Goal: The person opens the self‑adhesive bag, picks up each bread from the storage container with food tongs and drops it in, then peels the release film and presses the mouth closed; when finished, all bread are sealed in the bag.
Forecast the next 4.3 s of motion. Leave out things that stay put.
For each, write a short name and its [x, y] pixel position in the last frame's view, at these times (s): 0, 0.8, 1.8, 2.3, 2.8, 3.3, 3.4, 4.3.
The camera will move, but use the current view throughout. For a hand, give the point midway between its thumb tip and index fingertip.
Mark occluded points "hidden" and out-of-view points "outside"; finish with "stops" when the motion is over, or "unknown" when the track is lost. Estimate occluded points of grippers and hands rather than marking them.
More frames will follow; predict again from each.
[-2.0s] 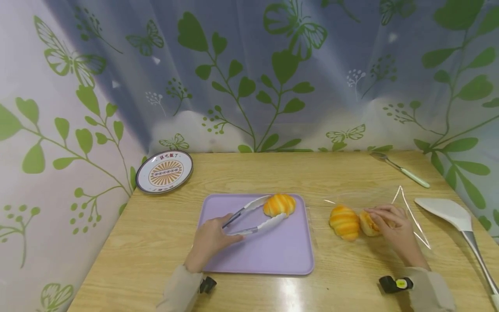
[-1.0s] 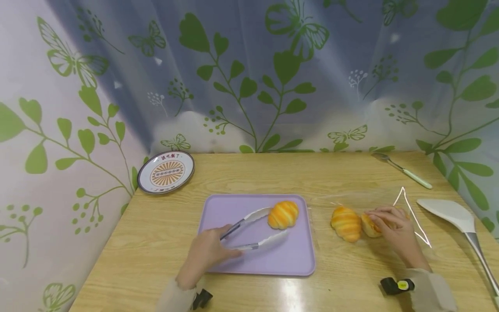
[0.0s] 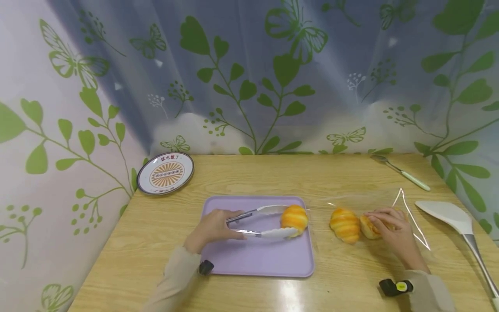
white-tipped metal tongs: [249, 224] [281, 226] [288, 224] [289, 223] [293, 224] [292, 222] stops
striped croissant: [294, 220] [327, 213] [335, 213] [337, 213] stops
left hand: [246, 222] [278, 225] [282, 223] [283, 222] [287, 222] [287, 220] stops

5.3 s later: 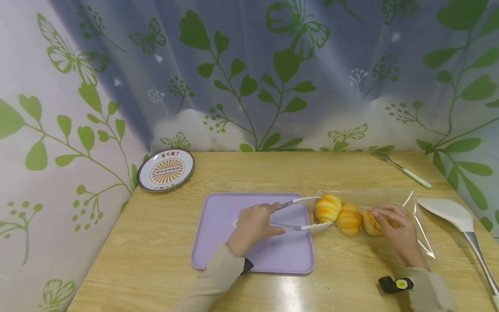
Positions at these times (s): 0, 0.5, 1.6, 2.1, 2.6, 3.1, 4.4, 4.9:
white-tipped metal tongs: [285, 217] [276, 217] [142, 238] [127, 246] [128, 249] [127, 253] stops
striped croissant: [327, 209] [328, 211] [328, 211] [328, 211] [328, 211] [328, 211] [327, 209] [341, 177]
striped croissant: [349, 219] [349, 219] [349, 219] [349, 219] [349, 219] [349, 219] [345, 221] [337, 196]
oblong golden bread: [378, 223] [378, 223] [378, 223] [378, 223] [378, 223] [378, 223] [374, 225] [345, 217]
clear self-adhesive plastic bag: [368, 218] [368, 218] [366, 218] [366, 218] [366, 218] [365, 217] [357, 214] [345, 199]
left hand: [281, 215] [273, 215] [150, 225] [138, 238] [137, 242] [207, 213] [322, 228] [312, 182]
right hand: [366, 210] [366, 210] [366, 210] [364, 211] [363, 208] [354, 180] [332, 182] [374, 166]

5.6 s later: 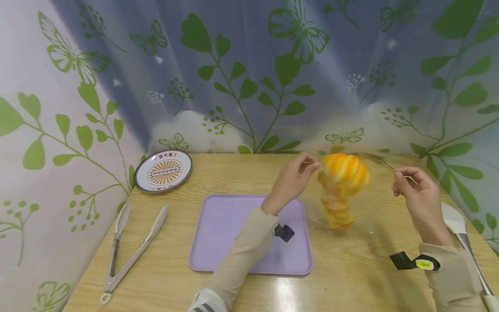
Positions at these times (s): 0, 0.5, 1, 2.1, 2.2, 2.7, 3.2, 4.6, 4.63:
striped croissant: [346, 171] [348, 181] [349, 184] [359, 183] [362, 182] [361, 183] [358, 199] [360, 204] [360, 203]
striped croissant: [333, 185] [336, 196] [334, 194] [336, 185] [337, 185] [336, 180] [342, 183] [347, 182] [347, 181]
oblong golden bread: [338, 213] [342, 223] [339, 216] [339, 218] [341, 219] [339, 216] [339, 220] [337, 209] [337, 209]
left hand: [316, 167] [321, 174] [323, 162] [328, 164] [328, 164] [324, 164] [325, 165] [323, 175] [324, 176]
right hand: [385, 174] [374, 176] [379, 177] [388, 184] [388, 183] [389, 182] [386, 183] [374, 182] [375, 182]

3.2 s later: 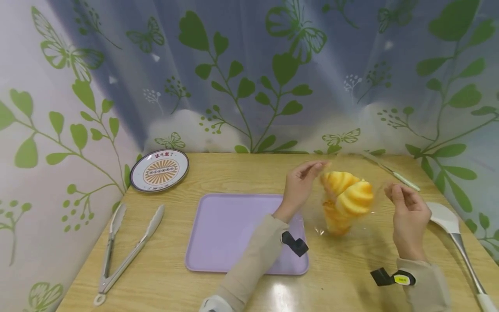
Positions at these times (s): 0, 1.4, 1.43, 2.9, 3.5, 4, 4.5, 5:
oblong golden bread: [336, 220] [334, 209] [334, 209] [338, 209] [335, 211] [334, 213] [338, 218] [337, 213]
left hand: [323, 165] [320, 175] [321, 176] [313, 177] [322, 174] [314, 170] [309, 174] [308, 169]
right hand: [382, 183] [371, 182] [371, 182] [385, 180] [375, 182] [377, 175] [391, 177] [398, 178]

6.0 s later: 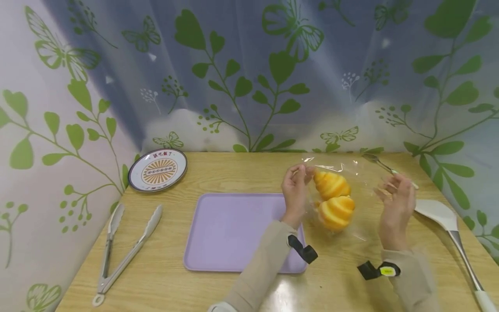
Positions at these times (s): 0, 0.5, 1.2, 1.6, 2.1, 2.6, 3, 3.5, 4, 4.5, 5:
striped croissant: [336, 212] [350, 211] [342, 209] [358, 205] [360, 206] [359, 205] [360, 205] [360, 204] [359, 206] [334, 216] [333, 217]
striped croissant: [331, 185] [341, 185] [328, 183] [329, 181] [325, 183] [321, 184] [318, 186] [327, 180] [329, 181] [331, 182] [325, 184]
left hand: [303, 165] [310, 168] [308, 164] [310, 165] [312, 166] [312, 166] [311, 166] [314, 167] [312, 168] stops
right hand: [389, 176] [379, 169] [338, 172] [313, 163] [315, 162] [318, 163] [317, 163] [321, 163] [326, 163] [316, 161] [321, 161]

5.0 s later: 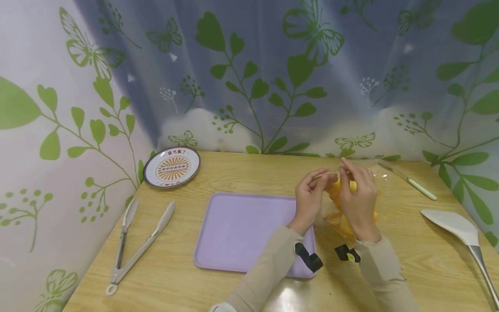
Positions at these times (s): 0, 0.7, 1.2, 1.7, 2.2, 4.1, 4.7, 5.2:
striped croissant: [348, 223] [347, 224] [352, 223] [353, 221] [357, 218] [352, 219] stops
thin clear release film strip: hidden hidden hidden [348, 175] [370, 170] hidden [392, 270] [409, 244]
right hand: [337, 165] [329, 171] [344, 170] [350, 168] [379, 166] unknown

